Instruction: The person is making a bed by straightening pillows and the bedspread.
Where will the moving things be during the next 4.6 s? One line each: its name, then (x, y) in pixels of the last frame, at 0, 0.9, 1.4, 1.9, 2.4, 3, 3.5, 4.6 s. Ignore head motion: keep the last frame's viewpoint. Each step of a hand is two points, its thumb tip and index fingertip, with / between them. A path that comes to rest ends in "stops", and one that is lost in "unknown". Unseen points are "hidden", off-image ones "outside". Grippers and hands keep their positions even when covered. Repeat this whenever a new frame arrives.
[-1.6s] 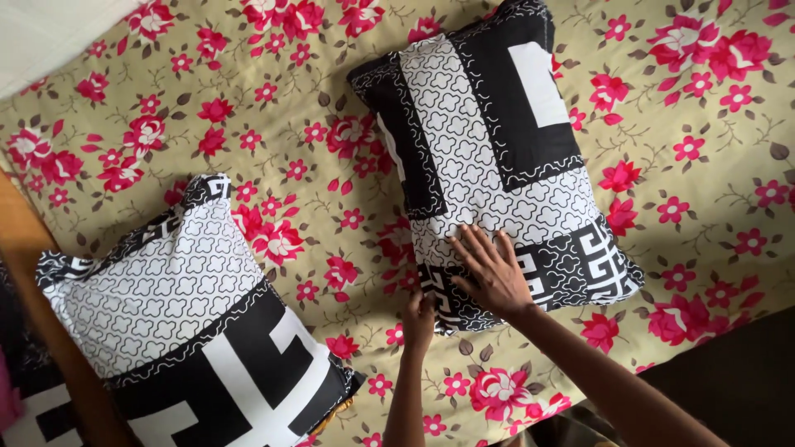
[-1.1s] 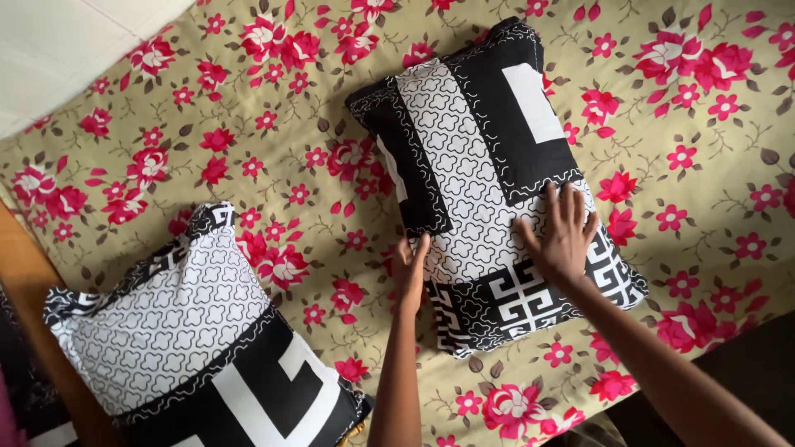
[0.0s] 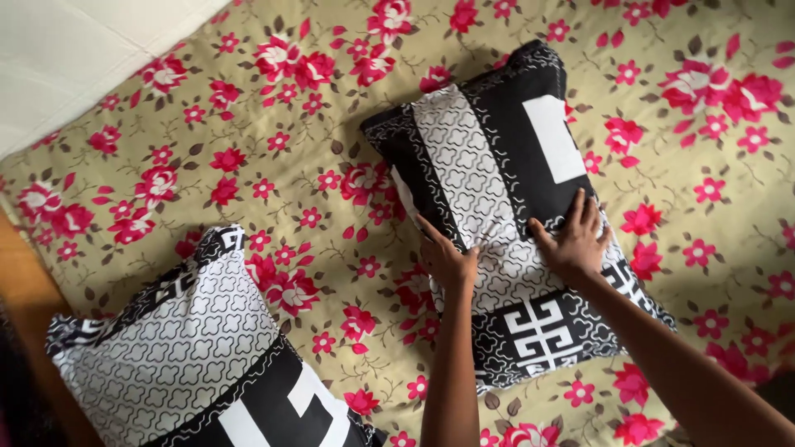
black and white patterned pillow with lattice bands: (507, 217) (604, 155) outside outside outside outside outside outside
left hand: (475, 246)/(415, 217) (508, 198)/(457, 185) (647, 12)/outside outside outside outside (715, 12)/outside (612, 130)/(582, 95)
right hand: (529, 220)/(583, 188) (591, 185)/(593, 174) outside outside outside outside (672, 9)/(669, 29) (645, 104)/(634, 105)

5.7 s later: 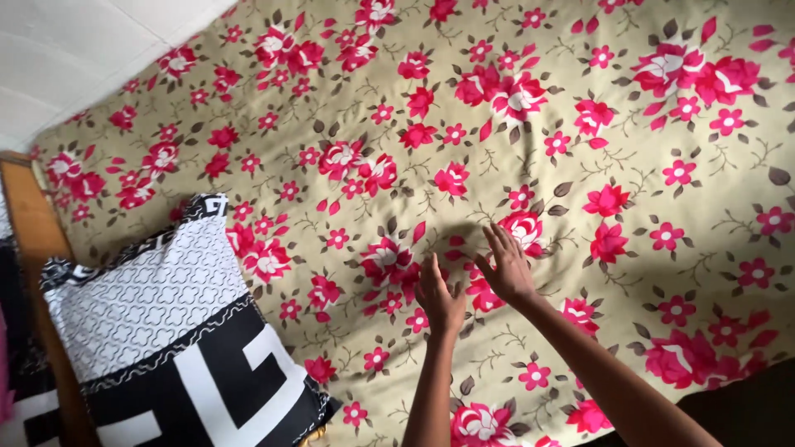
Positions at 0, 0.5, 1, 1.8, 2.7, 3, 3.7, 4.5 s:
left hand: (463, 281)/(431, 255) (489, 245)/(465, 220) (610, 240)/(593, 202) (652, 248)/(651, 210) (637, 276)/(636, 232) (636, 278)/(633, 233) (629, 360)/(633, 309) outside
right hand: (476, 256)/(487, 224) (484, 231)/(492, 195) (649, 212)/(689, 191) (693, 235)/(707, 228) (690, 221)/(698, 211) (688, 227)/(689, 222) (727, 388)/(730, 383) outside

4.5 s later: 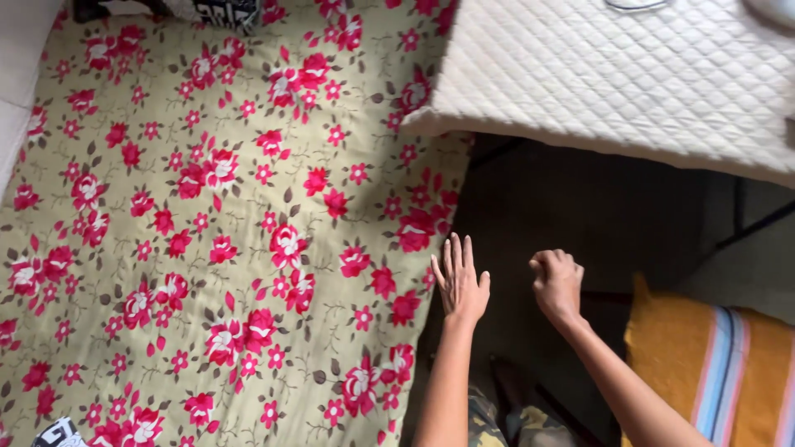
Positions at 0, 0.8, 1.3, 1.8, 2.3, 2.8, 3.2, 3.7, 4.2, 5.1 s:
black and white pillow with large geometric motif: (58, 436) (58, 436) (58, 436) (58, 436) (58, 436) outside outside (216, 414) (267, 299) (264, 301)
left hand: (485, 273)/(464, 236) (516, 263)/(495, 220) (460, 269)/(429, 238) (371, 313)/(331, 293) (263, 413)/(216, 412) outside outside outside (242, 326)/(230, 325) (212, 347)/(178, 354)
right hand: (535, 263)/(536, 262) (542, 265)/(538, 252) (478, 271)/(471, 244) (392, 303)/(380, 281) (276, 395)/(263, 377) outside outside/(183, 435) (143, 420)/(157, 391) (233, 290)/(233, 262) (246, 283)/(237, 243)

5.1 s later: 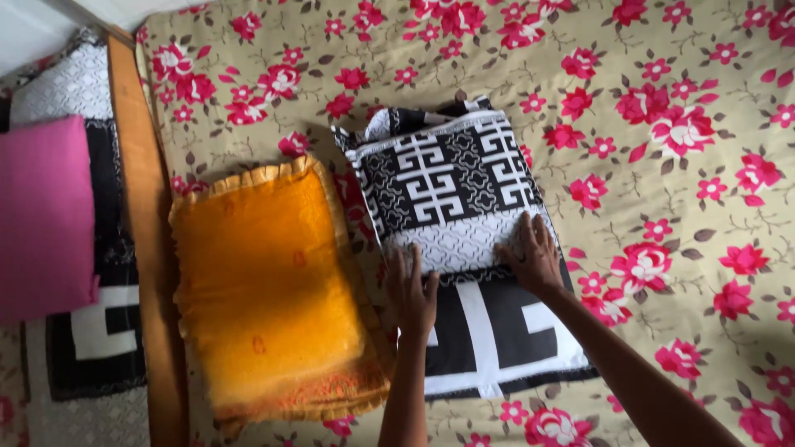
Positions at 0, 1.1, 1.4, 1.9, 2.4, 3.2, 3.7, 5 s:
black and white pillow with large geometric motif: (470, 255) (459, 211) (459, 213) (468, 272) (482, 359) outside outside outside
left hand: (437, 272)/(413, 245) (389, 155)/(354, 161) (392, 163)/(378, 165) (379, 199)/(351, 203) (413, 296)/(406, 298) (428, 414)/(408, 381) (455, 388)/(425, 363) (402, 396)/(404, 369)
right hand: (499, 250)/(530, 212) (484, 126)/(506, 117) (501, 136)/(496, 135) (531, 177)/(523, 174) (555, 263)/(570, 263) (658, 335)/(676, 312) (684, 324)/(690, 304) (651, 296)/(640, 284)

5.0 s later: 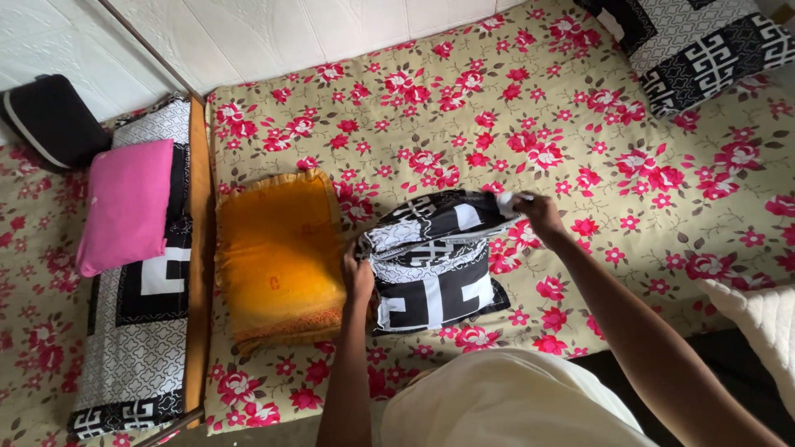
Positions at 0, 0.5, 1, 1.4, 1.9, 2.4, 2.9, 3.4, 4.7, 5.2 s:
black and white pillow with large geometric motif: (435, 264) (435, 266) (437, 265) (437, 264) (435, 264) (436, 263) (434, 265) (437, 259) (500, 183) (504, 209)
left hand: (362, 246)/(364, 233) (357, 243)/(358, 235) (386, 233)/(371, 228) (384, 243)/(372, 228) (385, 245)/(375, 229) (377, 249)/(367, 229) (384, 248)/(368, 235) (381, 213)/(371, 210) (433, 207)/(435, 201) (425, 253)/(428, 247)
right hand: (512, 204)/(509, 201) (517, 193)/(511, 196) (513, 197)/(508, 203) (510, 196)/(507, 205) (509, 196)/(508, 206) (509, 195)/(507, 205) (477, 252)/(488, 211) (489, 219)/(498, 201) (532, 237)/(537, 216) (529, 290)/(527, 267)

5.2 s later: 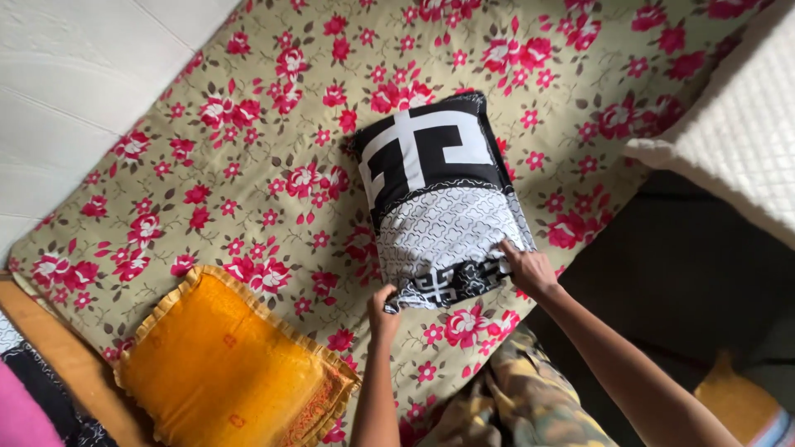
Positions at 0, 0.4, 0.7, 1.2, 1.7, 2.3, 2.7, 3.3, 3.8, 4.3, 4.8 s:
black and white pillow with large geometric motif: (441, 201) (448, 201) (451, 196) (458, 189) (463, 170) (468, 156) (478, 129) (540, 63) outside outside outside
left hand: (398, 297)/(397, 290) (424, 335)/(418, 322) (417, 293)/(396, 286) (415, 204)/(392, 215) (424, 164)/(399, 177) (433, 154)/(404, 172) (443, 128)/(411, 144) (486, 79)/(475, 105) outside outside outside/(608, 4)
right hand: (517, 265)/(500, 244) (536, 283)/(528, 268) (560, 275)/(549, 258) (524, 190)/(533, 188) (491, 161)/(516, 150) (500, 144)/(516, 141) (516, 115)/(516, 115) (576, 22)/(569, 20) outside outside outside

